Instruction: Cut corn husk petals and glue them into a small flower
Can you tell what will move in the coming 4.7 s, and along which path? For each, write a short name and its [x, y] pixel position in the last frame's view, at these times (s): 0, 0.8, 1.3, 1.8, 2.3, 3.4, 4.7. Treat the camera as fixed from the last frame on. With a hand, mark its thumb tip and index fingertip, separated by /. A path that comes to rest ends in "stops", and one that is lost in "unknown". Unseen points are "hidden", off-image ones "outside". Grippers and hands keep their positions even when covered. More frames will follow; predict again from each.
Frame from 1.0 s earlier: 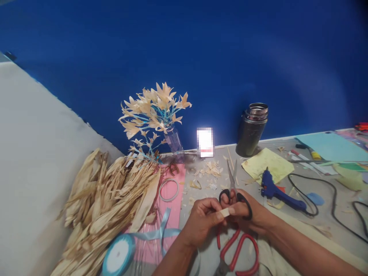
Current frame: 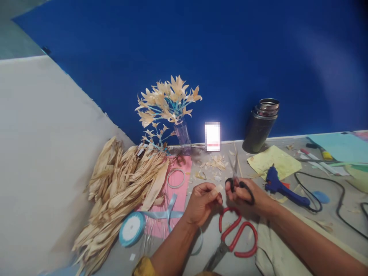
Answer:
black-handled scissors: [236, 178] [218, 195] [217, 195] [217, 196] [216, 196] [224, 205] [223, 202]
small corn husk petal: [218, 189] [207, 181] [207, 181] [207, 182] [206, 182] [204, 192] [203, 190]
left hand: [218, 193]/[217, 195] [212, 185]/[208, 189] [213, 186]/[208, 190] [213, 186]/[208, 190] [211, 187]/[207, 191] [201, 196]/[198, 196] [201, 190]/[198, 192]
right hand: [230, 193]/[227, 195] [213, 203]/[220, 217] [211, 207]/[222, 220] [211, 206]/[222, 218] [212, 207]/[226, 220] [228, 223]/[239, 230] [226, 220]/[241, 227]

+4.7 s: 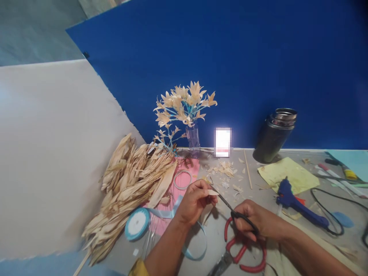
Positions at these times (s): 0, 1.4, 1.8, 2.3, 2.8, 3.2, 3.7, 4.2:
black-handled scissors: [231, 209] [228, 207] [228, 206] [230, 209] [231, 215] [231, 216] [231, 211] [231, 213]
small corn husk petal: [212, 192] [216, 197] [215, 196] [215, 198] [216, 206] [217, 206] [212, 196] [210, 195]
left hand: [210, 192]/[206, 194] [220, 198]/[216, 200] [220, 200]/[216, 201] [215, 201]/[212, 203] [216, 208]/[213, 208] [217, 208]/[214, 208] [215, 198]/[211, 199] [212, 197]/[209, 197]
right hand: [234, 227]/[249, 237] [225, 222]/[235, 234] [224, 219]/[240, 233] [234, 225]/[242, 236] [237, 235]/[245, 244] [236, 236]/[247, 243] [232, 232]/[245, 238] [232, 233]/[243, 239]

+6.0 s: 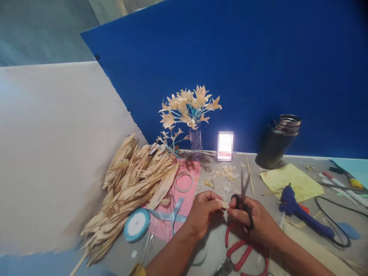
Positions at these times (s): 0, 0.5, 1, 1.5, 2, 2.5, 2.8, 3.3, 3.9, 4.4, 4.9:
black-handled scissors: [243, 195] [250, 197] [252, 204] [253, 187] [238, 225] [238, 222] [262, 200] [248, 198] [253, 194] [250, 193] [263, 183]
small corn husk petal: [225, 205] [229, 206] [234, 220] hidden hidden hidden hidden hidden hidden hidden hidden
long corn husk strip: [207, 217] [207, 217] [207, 217] [207, 217] [207, 217] [207, 217] [211, 211] [213, 209] [218, 239] stops
left hand: [225, 205]/[221, 206] [226, 199]/[225, 204] [231, 217]/[228, 218] [234, 192]/[226, 193] [263, 233]/[260, 223] [257, 232]/[266, 225] [214, 224]/[214, 215] [211, 213]/[206, 214] [209, 209]/[212, 212] [213, 196]/[215, 199] [227, 171]/[229, 171]
right hand: [228, 211]/[232, 212] [232, 205]/[236, 206] [235, 222]/[241, 218] [241, 200]/[244, 198] [243, 247]/[243, 251] [251, 246]/[243, 237] [262, 216]/[258, 205] [246, 216]/[241, 207] [248, 204]/[245, 205] [247, 203]/[245, 205] [259, 188]/[255, 199]

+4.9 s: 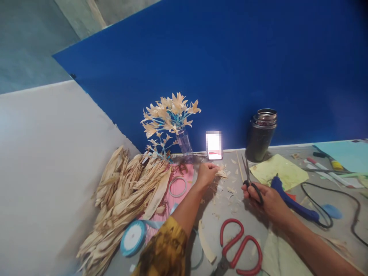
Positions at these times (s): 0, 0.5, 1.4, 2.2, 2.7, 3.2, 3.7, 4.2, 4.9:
black-handled scissors: [248, 179] [248, 182] [229, 206] [232, 222] [230, 215] [224, 216] [228, 216] [225, 210] [227, 217]
long corn husk strip: [205, 243] [205, 243] [174, 194] [214, 207] [215, 198] [209, 204] [214, 222] stops
small corn husk piece: hidden hidden hidden hidden hidden hidden [201, 187] [207, 193] [210, 196]
left hand: [216, 171]/[218, 171] [193, 236]/[208, 236] [170, 204]/[169, 192] [212, 208]/[213, 213] [212, 202]/[214, 203] [207, 190]/[208, 201] [204, 188]/[201, 193] [211, 194]/[208, 201] [214, 197]/[211, 204]
right hand: [244, 185]/[243, 196] [242, 186]/[242, 194] [229, 220]/[232, 226] [233, 242]/[233, 236] [234, 235]/[238, 234] [234, 234]/[242, 235] [240, 228]/[244, 230] [223, 226]/[239, 231] [228, 233]/[240, 239]

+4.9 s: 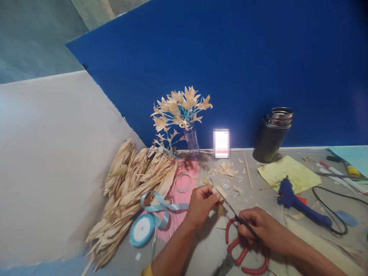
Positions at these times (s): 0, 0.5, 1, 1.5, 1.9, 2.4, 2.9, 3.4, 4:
black-handled scissors: [235, 215] [238, 205] [249, 199] [254, 204] [255, 200] [258, 199] [261, 195] [252, 200] [253, 196]
small corn husk piece: [219, 192] [220, 197] [240, 217] [242, 220] [240, 215] [243, 219] [244, 212] [234, 208] [236, 214]
left hand: [224, 194]/[219, 201] [225, 198]/[220, 201] [240, 214]/[237, 216] [238, 217]/[239, 218] [236, 213]/[233, 215] [239, 216]/[236, 218] [230, 211]/[227, 216] [241, 213]/[235, 211] [241, 215]/[233, 214]
right hand: [236, 231]/[248, 238] [234, 221]/[241, 224] [238, 219]/[241, 213] [244, 223]/[246, 216] [242, 218]/[245, 214] [247, 218]/[246, 213] [245, 214]/[247, 209] [234, 214]/[240, 209] [240, 213]/[243, 206]

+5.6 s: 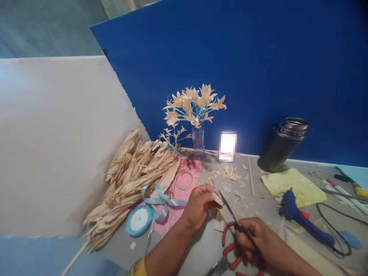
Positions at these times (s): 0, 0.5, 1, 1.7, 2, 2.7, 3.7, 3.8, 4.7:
black-handled scissors: [233, 217] [235, 212] [234, 214] [233, 215] [233, 214] [233, 215] [256, 209] [253, 209] [234, 213]
small corn husk piece: [218, 199] [224, 198] [225, 198] [224, 200] [225, 200] [223, 200] [239, 221] [238, 224] [226, 206]
left hand: [217, 198]/[214, 198] [227, 201]/[220, 200] [231, 206]/[223, 207] [230, 208]/[222, 207] [231, 207]/[222, 207] [228, 208]/[220, 208] [243, 222]/[236, 224] [242, 222]/[235, 223] [230, 205]/[221, 206]
right hand: [232, 235]/[245, 250] [238, 229]/[240, 242] [234, 230]/[237, 243] [234, 230]/[241, 246] [233, 229]/[242, 245] [232, 230]/[244, 248] [238, 224]/[243, 219] [238, 225]/[242, 222] [231, 223]/[235, 242]

